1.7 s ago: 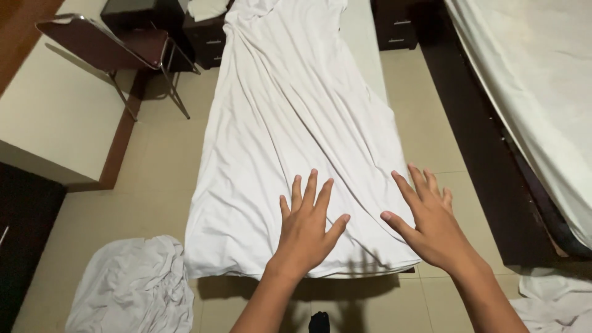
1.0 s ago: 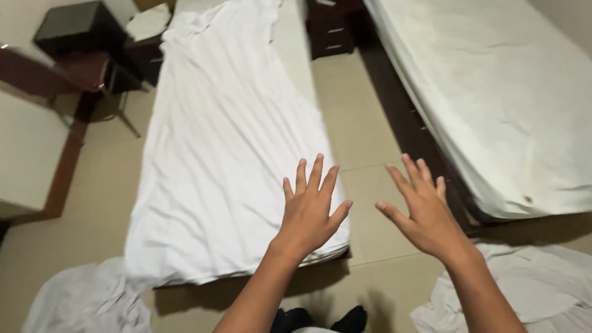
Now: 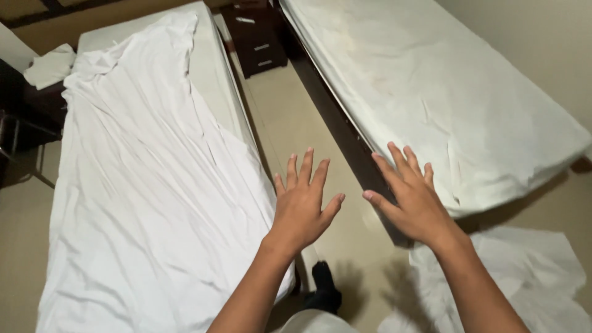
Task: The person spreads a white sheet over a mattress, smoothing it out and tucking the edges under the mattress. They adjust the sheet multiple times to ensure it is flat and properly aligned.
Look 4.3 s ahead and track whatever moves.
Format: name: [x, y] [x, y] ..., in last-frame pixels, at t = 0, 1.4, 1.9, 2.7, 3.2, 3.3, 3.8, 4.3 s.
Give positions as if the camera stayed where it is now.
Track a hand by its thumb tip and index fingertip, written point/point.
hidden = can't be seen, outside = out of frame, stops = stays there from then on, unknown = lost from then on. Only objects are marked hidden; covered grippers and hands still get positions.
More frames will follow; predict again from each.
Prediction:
left hand: [341, 198]/[325, 160] [291, 52]/[266, 35] [285, 24]/[262, 11] outside outside outside outside outside
right hand: [367, 194]/[378, 153] [306, 39]/[295, 17] [299, 14]/outside outside outside outside outside outside

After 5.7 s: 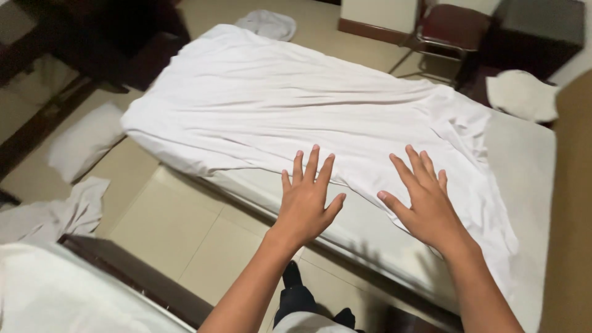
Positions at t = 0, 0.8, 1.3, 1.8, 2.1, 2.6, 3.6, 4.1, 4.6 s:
white wrinkled bed sheet: [324, 116] [324, 116] [324, 116] [324, 116] [324, 116] [324, 116] [309, 125] stops
left hand: [343, 197]/[331, 156] [276, 197]/[260, 160] [272, 180]/[258, 149] [290, 191]/[279, 167] [296, 198]/[288, 177] [303, 188]/[300, 173] [299, 178]/[300, 180] [305, 173]/[304, 165] [296, 182]/[296, 168]
right hand: [380, 194]/[392, 155] [301, 188]/[306, 153] [291, 178]/[293, 146] [300, 188]/[300, 164] [301, 198]/[301, 177] [316, 182]/[310, 169] [324, 176]/[317, 164] [319, 185]/[312, 179] [331, 180]/[326, 173]

